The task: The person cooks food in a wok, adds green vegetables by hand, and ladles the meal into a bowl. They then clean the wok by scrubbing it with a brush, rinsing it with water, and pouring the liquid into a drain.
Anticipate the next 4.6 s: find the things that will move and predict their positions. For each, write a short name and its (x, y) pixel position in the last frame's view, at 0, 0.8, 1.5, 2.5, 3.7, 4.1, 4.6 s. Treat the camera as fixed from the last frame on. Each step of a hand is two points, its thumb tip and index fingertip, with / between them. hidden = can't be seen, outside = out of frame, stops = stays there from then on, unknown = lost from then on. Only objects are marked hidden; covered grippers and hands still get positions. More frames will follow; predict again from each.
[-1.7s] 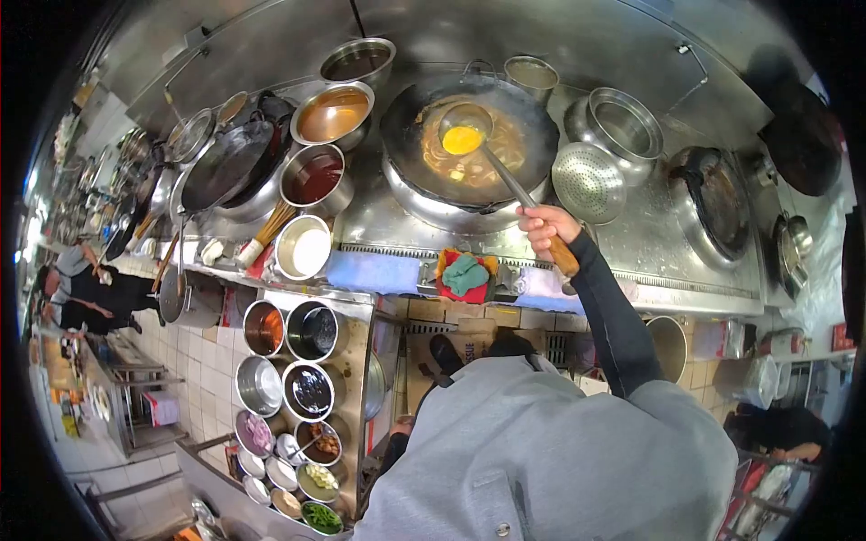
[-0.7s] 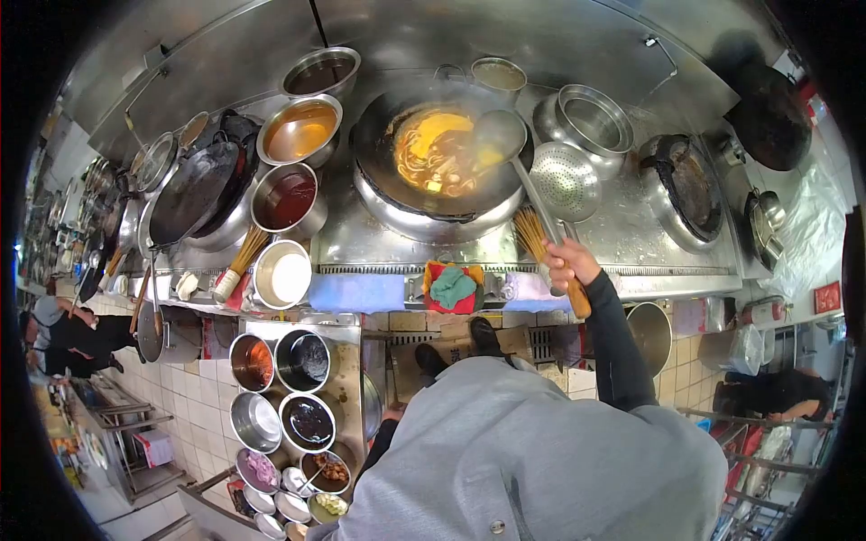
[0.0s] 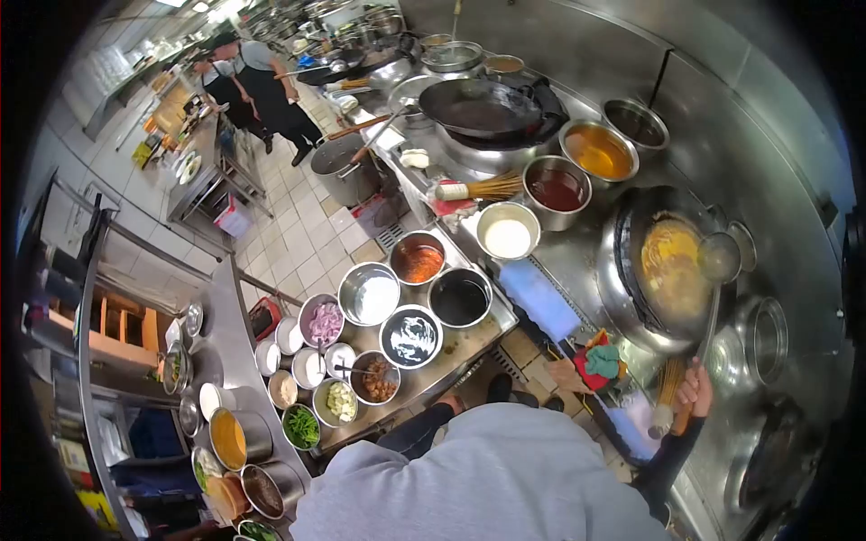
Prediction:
long steel ladle with wooden handle: (712, 314) (697, 334) (692, 419) (683, 428) stops
left hand: (464, 404)/(461, 403) (479, 392)/(477, 391) (662, 326)/(655, 317) (665, 331)/(656, 326) (669, 330)/(657, 325) (667, 330)/(657, 325) (646, 372)/(653, 352)
right hand: (697, 366)/(690, 363) (686, 374)/(679, 361) (661, 466)/(676, 460) (593, 406)/(599, 404) (565, 416)/(566, 421) (568, 412)/(575, 414) (578, 444)/(579, 443)

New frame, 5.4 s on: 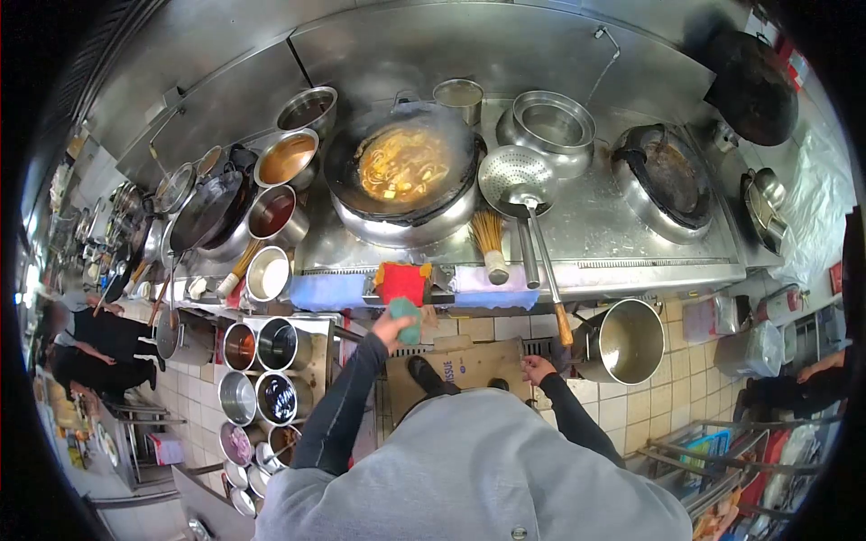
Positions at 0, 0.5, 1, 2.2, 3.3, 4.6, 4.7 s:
green cloth: (405, 321) (469, 375) (470, 380) (388, 366) (498, 495) hidden hidden
handful of green vegetables: hidden hidden hidden hidden (309, 506) (296, 275) (332, 188)
left hand: (414, 320)/(413, 308) (485, 374)/(467, 359) (491, 385)/(474, 369) (384, 373)/(375, 359) (489, 499)/(487, 505) (428, 502)/(423, 503) (418, 498)/(412, 499)
right hand: (522, 365)/(521, 361) (491, 375)/(485, 367) (485, 400)/(471, 383) (524, 376)/(525, 378) (305, 525)/(300, 529) (262, 325)/(255, 316) (302, 227)/(300, 219)

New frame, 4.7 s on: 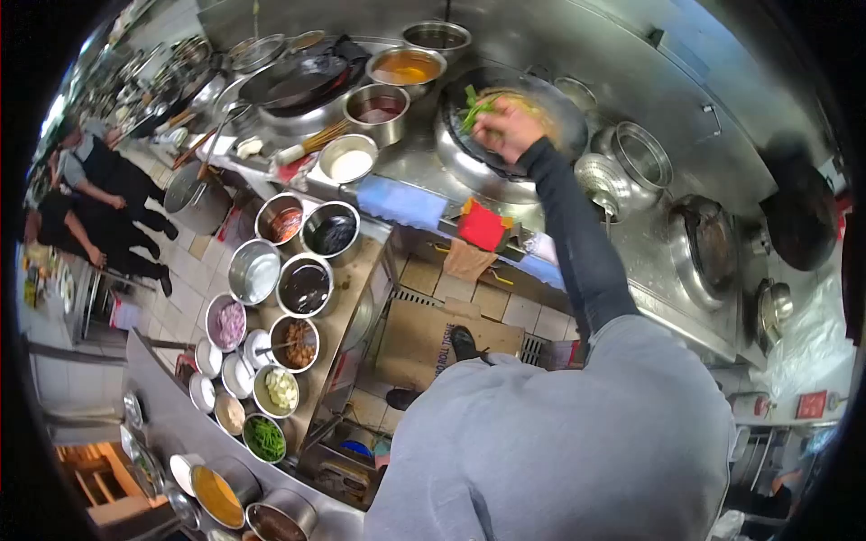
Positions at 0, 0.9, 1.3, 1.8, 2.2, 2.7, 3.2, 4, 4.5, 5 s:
long steel ladle with wooden handle: (604, 206) (604, 206) (604, 206) (604, 206) (618, 209) (580, 93) (430, 75) (555, 121) (574, 137) (569, 150)
green cloth: hidden (386, 335) (428, 218) (495, 162) (495, 159) (452, 206) (395, 222) (423, 217) (437, 214) (427, 216)
handful of green vegetables: (475, 108) (524, 118) stops
left hand: (395, 445)/(385, 444) (392, 329)/(388, 326) (434, 213)/(437, 212) (496, 135)/(503, 158) (502, 150)/(502, 154) (459, 199)/(464, 206) (400, 210)/(408, 218) (431, 210)/(438, 219) (446, 207)/(453, 213) (436, 211)/(444, 219)
right hand: (477, 118)/(474, 111) (567, 38)/(567, 37) (505, 232)/(501, 234) (511, 310)/(506, 314) (608, 305)/(602, 307) (579, 168)/(579, 161) (440, 111)/(442, 111) (568, 178)/(558, 172) (569, 195)/(570, 191) (571, 202)/(564, 194)

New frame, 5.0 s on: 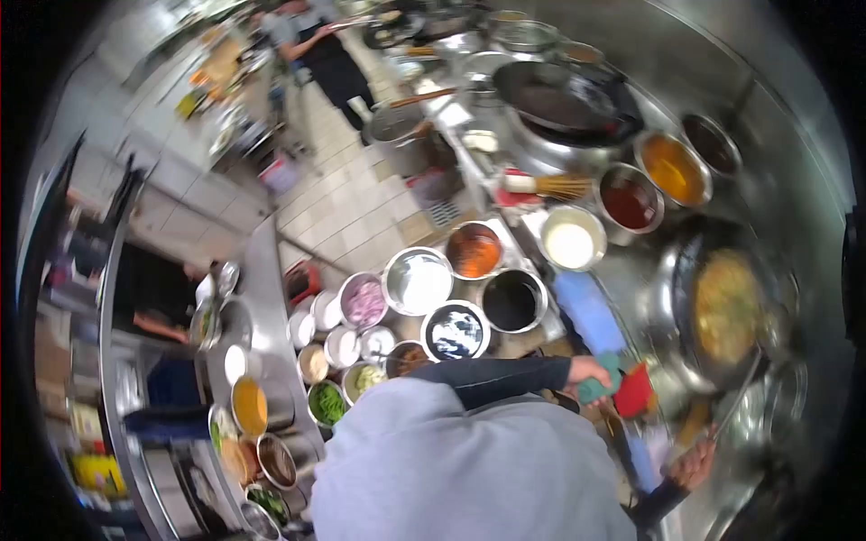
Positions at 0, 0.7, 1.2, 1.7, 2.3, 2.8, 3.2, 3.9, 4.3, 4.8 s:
long steel ladle with wooden handle: (741, 392) (710, 486) (694, 464) stops
green cloth: (601, 377) (616, 379) (663, 359) (687, 350) (688, 347) (690, 350) (688, 349) (688, 349) (685, 348) (599, 407)
left hand: (610, 383)/(610, 389) (628, 380)/(627, 386) (681, 334)/(675, 356) (709, 331)/(696, 347) (699, 342)/(695, 346) (707, 344)/(698, 352) (699, 347)/(694, 346) (698, 346)/(694, 345) (701, 323)/(691, 351) (606, 412)/(608, 412)
right hand: (702, 442)/(706, 426) (663, 521)/(680, 520) (651, 511)/(670, 505) (670, 515)/(681, 511) (598, 429)/(602, 426) (590, 421)/(595, 418) (595, 432)/(601, 430) (594, 429)/(601, 430) (604, 450)/(614, 453) (551, 494)/(544, 496)

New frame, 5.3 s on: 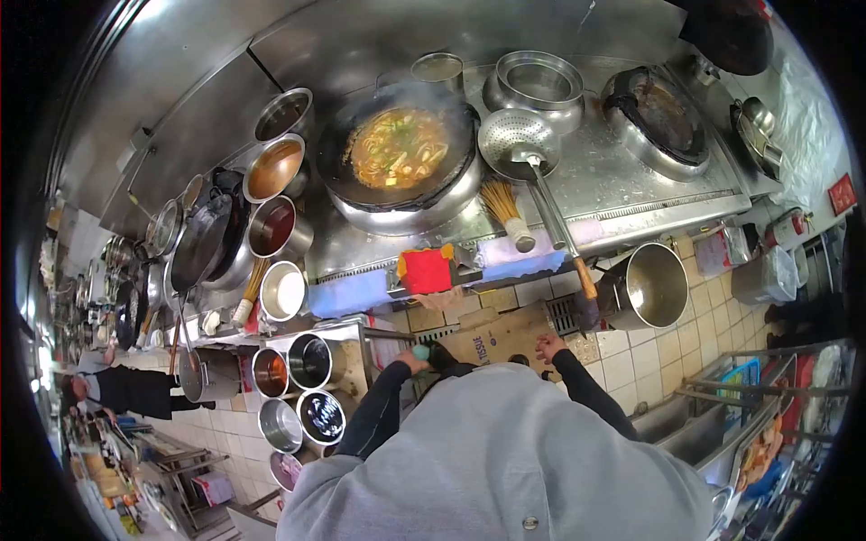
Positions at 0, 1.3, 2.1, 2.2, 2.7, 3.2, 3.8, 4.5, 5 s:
long steel ladle with wooden handle: (555, 208) (555, 208) (555, 208) (555, 208) (554, 188) (499, 163) (464, 153) (460, 134) (438, 159)
green cloth: (421, 353) hidden (443, 290) (418, 272) (389, 213) stops
left hand: (428, 367)/(415, 351) (459, 314)/(458, 315) (448, 287)/(451, 282) (423, 264)/(429, 262) (374, 190)/(393, 203) (391, 195)/(397, 200) stops
right hand: (538, 344)/(536, 341) (554, 402)/(553, 407) (597, 278)/(609, 264) (586, 280)/(601, 260) (574, 249)/(582, 238) (522, 258)/(526, 237) (485, 236)/(494, 217) (471, 176)/(475, 165) (464, 195)/(463, 183)

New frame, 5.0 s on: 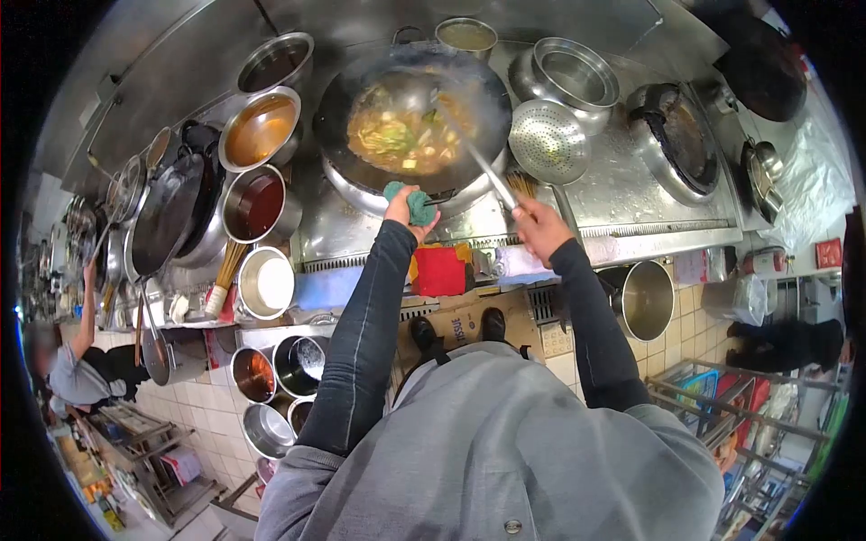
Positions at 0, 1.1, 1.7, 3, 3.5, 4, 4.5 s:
long steel ladle with wooden handle: (471, 149) (444, 153) (435, 159) (467, 155) (443, 121) (495, 172) (468, 174)
right hand: (511, 208)/(507, 191) (494, 237)/(494, 209) (474, 256)/(470, 230) (466, 236)/(478, 215) (467, 180)/(465, 168) (589, 243)/(576, 211) (542, 242)/(532, 217)

